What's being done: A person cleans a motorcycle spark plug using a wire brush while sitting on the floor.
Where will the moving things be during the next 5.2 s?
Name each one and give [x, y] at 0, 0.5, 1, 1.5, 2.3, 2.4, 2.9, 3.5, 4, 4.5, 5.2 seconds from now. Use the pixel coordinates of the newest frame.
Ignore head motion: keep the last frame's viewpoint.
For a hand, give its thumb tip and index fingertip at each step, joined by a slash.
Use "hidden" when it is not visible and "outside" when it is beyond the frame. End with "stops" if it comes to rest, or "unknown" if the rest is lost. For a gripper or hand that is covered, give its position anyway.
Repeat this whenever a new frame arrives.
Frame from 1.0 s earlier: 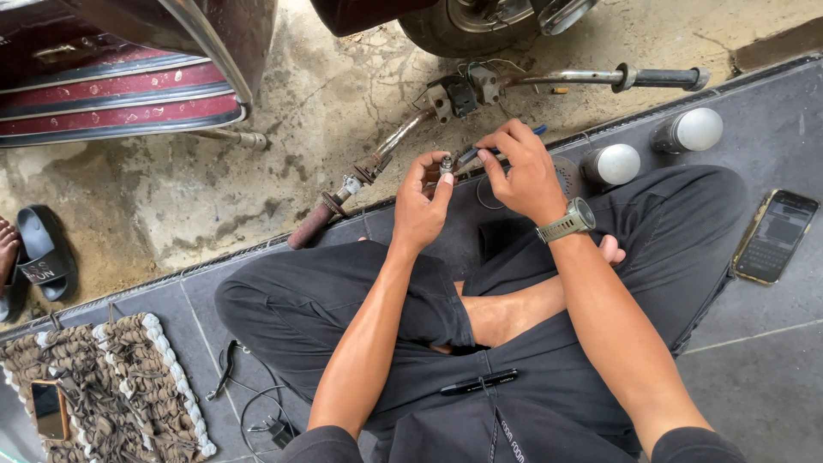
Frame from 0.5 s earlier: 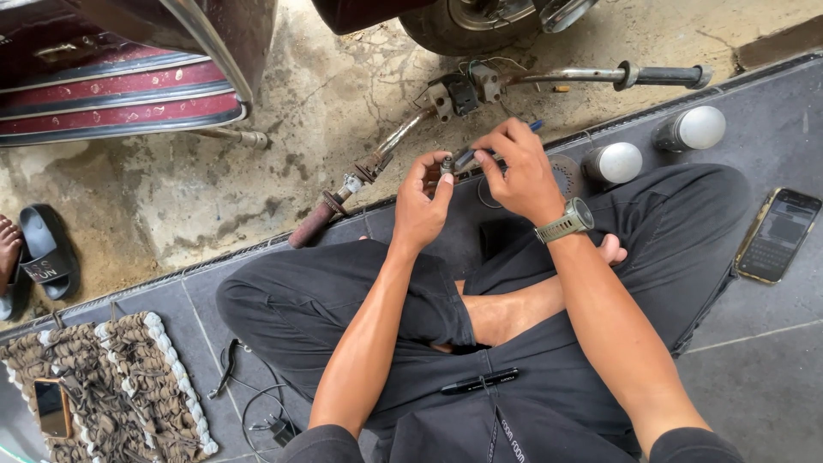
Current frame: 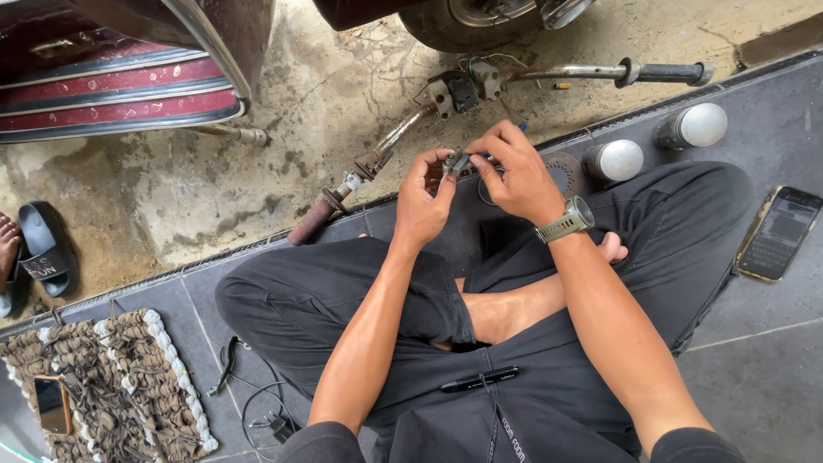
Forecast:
right hand: [473, 154]/[468, 154] [483, 146]/[479, 142] [485, 140]/[485, 133] [481, 148]/[481, 147] [481, 146]/[482, 145] [485, 144]/[484, 142] [479, 147]/[481, 138] [484, 144]/[482, 140] [481, 146]/[479, 144] [478, 148]/[475, 144] [476, 151]/[470, 148]

